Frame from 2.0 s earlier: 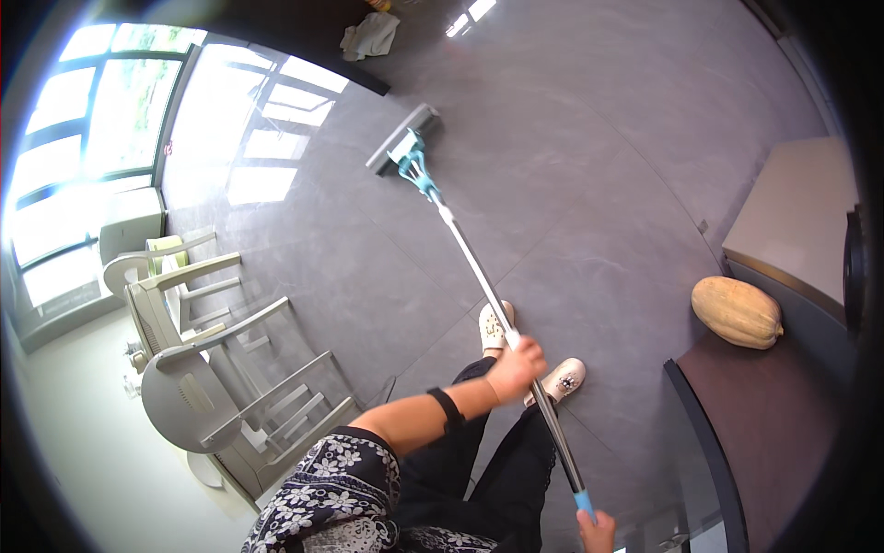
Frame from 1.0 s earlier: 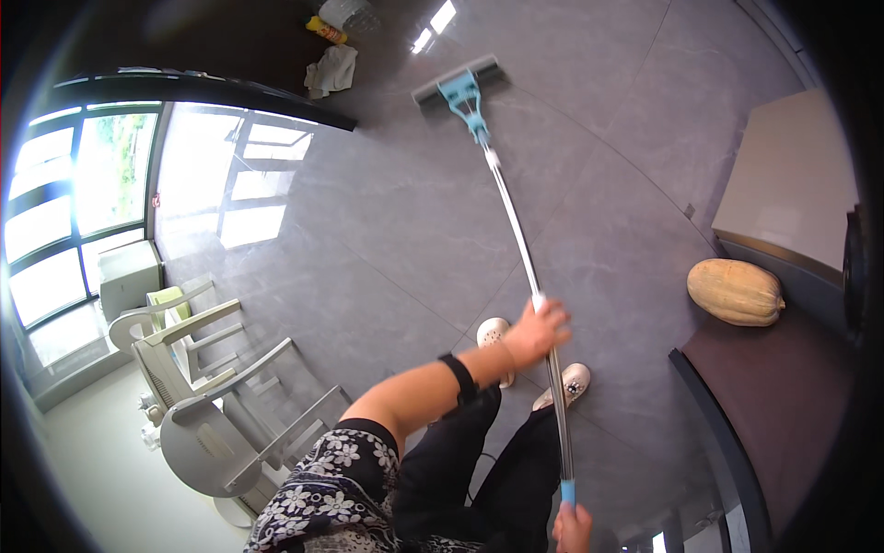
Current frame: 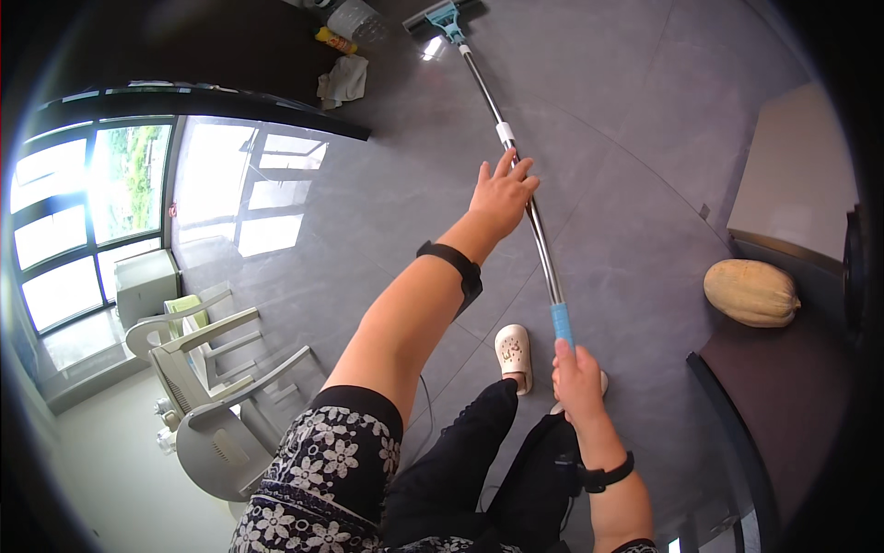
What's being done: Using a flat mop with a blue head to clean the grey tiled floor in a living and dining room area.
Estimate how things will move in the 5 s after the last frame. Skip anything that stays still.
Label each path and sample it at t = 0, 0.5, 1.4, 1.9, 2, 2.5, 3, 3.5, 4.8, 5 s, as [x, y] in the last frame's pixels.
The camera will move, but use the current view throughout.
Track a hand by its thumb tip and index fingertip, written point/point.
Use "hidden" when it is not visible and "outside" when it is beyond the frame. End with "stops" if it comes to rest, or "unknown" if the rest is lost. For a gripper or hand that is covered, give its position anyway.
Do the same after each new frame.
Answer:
flat mop with blue head and metal pole: [506, 134] [538, 234] [531, 195] [575, 235] [577, 261] [555, 212] [548, 205] [540, 205] [534, 245] [531, 185]
left hand: [523, 199]/[531, 187] [556, 321]/[565, 309] [564, 286]/[568, 275] [618, 318]/[624, 309] [625, 359]/[645, 347] [548, 168]/[527, 161] [555, 196]/[531, 183] [548, 198]/[522, 181] [553, 224]/[530, 204] [533, 141]/[516, 131]
right hand: [563, 347]/[559, 368] [568, 458]/[566, 471] [577, 443]/[577, 460] [637, 462]/[638, 477] [632, 502]/[633, 511] [618, 435]/[614, 459] [611, 454]/[606, 487] [598, 464]/[593, 495] [549, 530]/[553, 520] [562, 406]/[563, 422]

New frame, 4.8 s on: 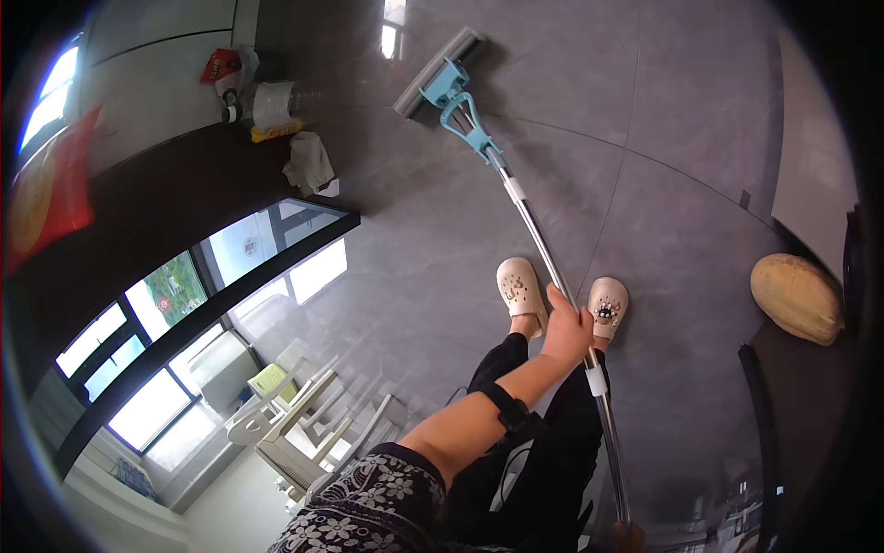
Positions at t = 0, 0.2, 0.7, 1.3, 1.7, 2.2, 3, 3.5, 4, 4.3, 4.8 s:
flat mop with blue head and metal pole: [569, 300] [546, 269] [551, 240] [561, 266] [545, 252] [558, 263] [546, 260] [452, 162] [403, 115] [507, 212] [436, 161]
left hand: [580, 304]/[551, 283] [535, 208]/[512, 197] [541, 179]/[521, 172] [550, 206]/[531, 196] [535, 195]/[515, 188] [545, 205]/[527, 198] [570, 285]/[534, 255] [480, 172]/[457, 166] [441, 119]/[429, 126] [537, 230]/[515, 224] [475, 170]/[462, 176]
right hand: [609, 539]/[615, 529] [599, 475]/[605, 481] [607, 457]/[613, 463] [609, 474]/[614, 479] [604, 474]/[609, 482] [612, 465]/[617, 472] [627, 482]/[620, 501] [566, 384]/[564, 411] [539, 331]/[544, 364] [605, 440]/[601, 463] [545, 390]/[547, 421]

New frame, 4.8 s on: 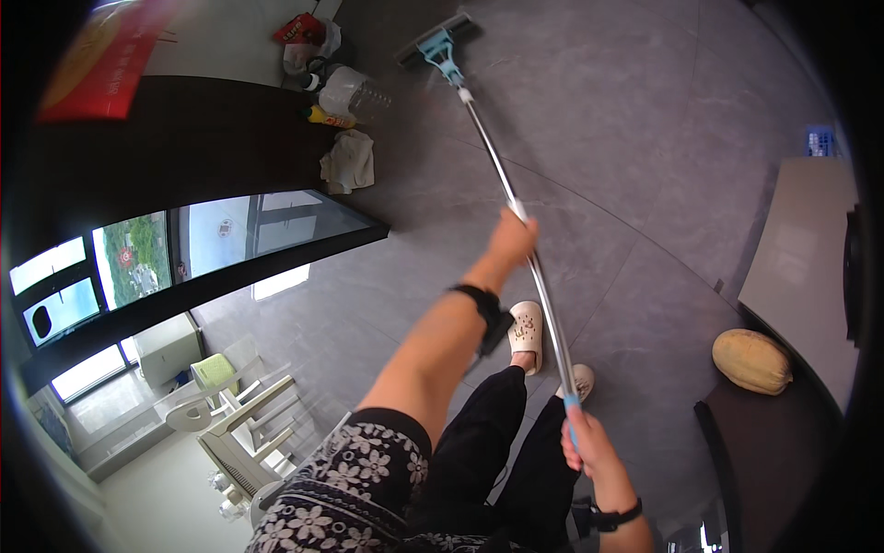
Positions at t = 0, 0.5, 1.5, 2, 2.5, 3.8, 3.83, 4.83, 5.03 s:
flat mop with blue head and metal pole: [514, 202] [569, 366] [433, 365] [443, 386] [300, 307] [267, 272] [264, 270] [262, 257] [272, 266]
left hand: [534, 218]/[516, 219] [598, 405]/[587, 391] [458, 377]/[461, 370] [454, 416]/[452, 407] [334, 313]/[331, 288] [286, 276]/[290, 277] [285, 275]/[290, 275] [280, 273]/[283, 279] [284, 286]/[289, 292]
right hand: [573, 403]/[569, 431] [599, 538]/[610, 541] [561, 514]/[573, 517] outside [372, 428]/[386, 443] [316, 363]/[323, 383] [315, 361]/[322, 379] [290, 342]/[294, 353] [298, 361]/[304, 375]

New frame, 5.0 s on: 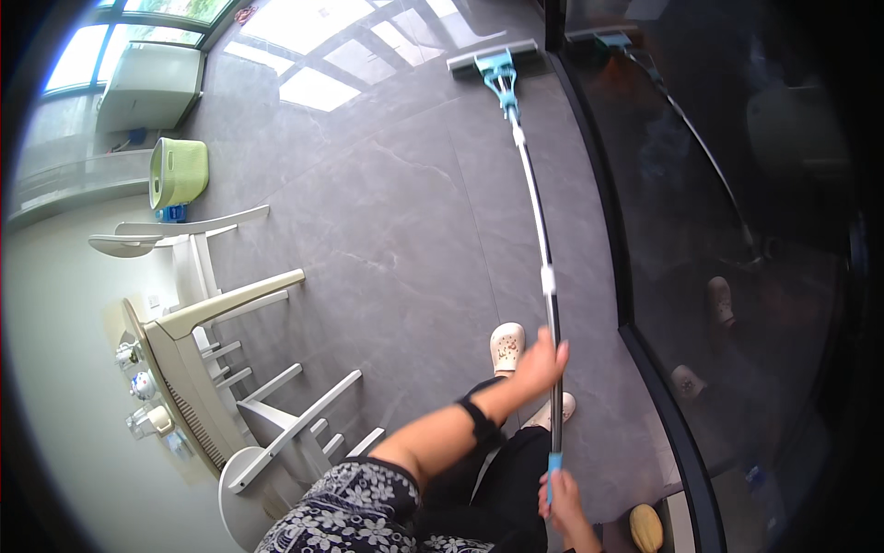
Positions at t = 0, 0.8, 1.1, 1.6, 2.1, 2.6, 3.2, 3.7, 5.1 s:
flat mop with blue head and metal pole: [547, 270] [567, 320] [526, 195] [585, 429] [571, 436] [523, 452] [501, 506] outside outside
left hand: [568, 339]/[550, 334] [584, 390]/[564, 377] [547, 240]/[520, 202] [598, 495]/[591, 469] [572, 475]/[575, 470] [525, 489]/[532, 474] [506, 543]/[515, 536] outside outside
right hand: [558, 465]/[547, 477] [570, 509]/[561, 524] [558, 403]/[549, 423] outside outside outside outside outside outside

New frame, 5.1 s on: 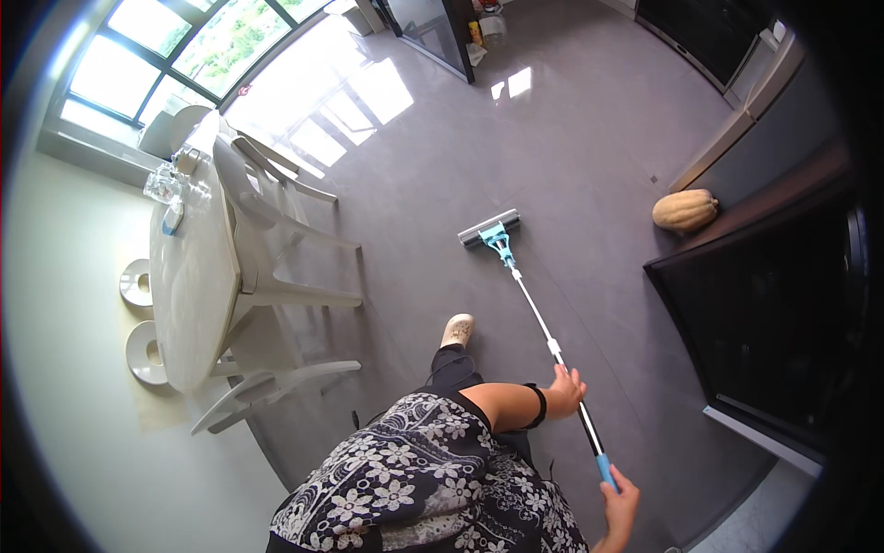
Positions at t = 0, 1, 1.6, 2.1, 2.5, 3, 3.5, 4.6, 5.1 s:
flat mop with blue head and metal pole: [551, 341] [594, 398] outside outside [622, 516] [706, 504] outside [732, 524] outside
left hand: [569, 400]/[579, 379] [568, 429]/[570, 416] outside outside [593, 527]/[591, 526] [680, 507]/[679, 507] outside [712, 525]/[712, 526] outside
right hand: [603, 484]/[612, 467] [628, 523]/[622, 533] unknown

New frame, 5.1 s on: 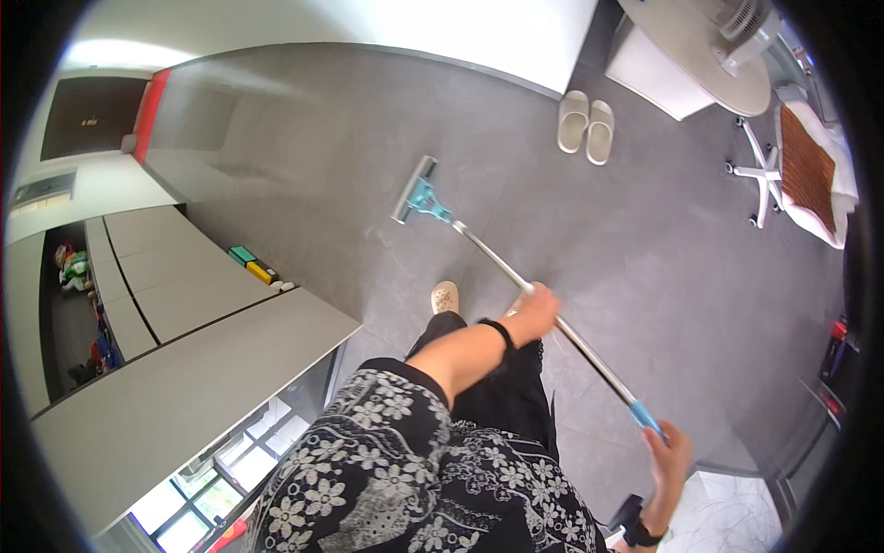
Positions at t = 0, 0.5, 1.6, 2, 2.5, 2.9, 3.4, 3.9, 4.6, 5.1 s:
flat mop with blue head and metal pole: [524, 285] [627, 309] [562, 168] [645, 193] [571, 124] [473, 87] [291, 40] [264, 60] [315, 101] [443, 190]
left hand: [551, 315]/[550, 309] [649, 356]/[650, 346] [590, 205]/[589, 205] [676, 224]/[673, 221] [603, 140]/[603, 140] [498, 93]/[501, 93] [382, 83]/[379, 84] [341, 62]/[345, 68] [380, 122]/[393, 121] [601, 267]/[628, 275]
right hand: [649, 426]/[653, 430] [727, 457]/[722, 481] [724, 283]/[741, 289] [788, 337]/[802, 339] [745, 211]/[764, 213] [624, 123]/[652, 124] [359, 23]/[365, 19] [315, 61]/[325, 59] [341, 122]/[360, 115] [453, 213]/[467, 206]

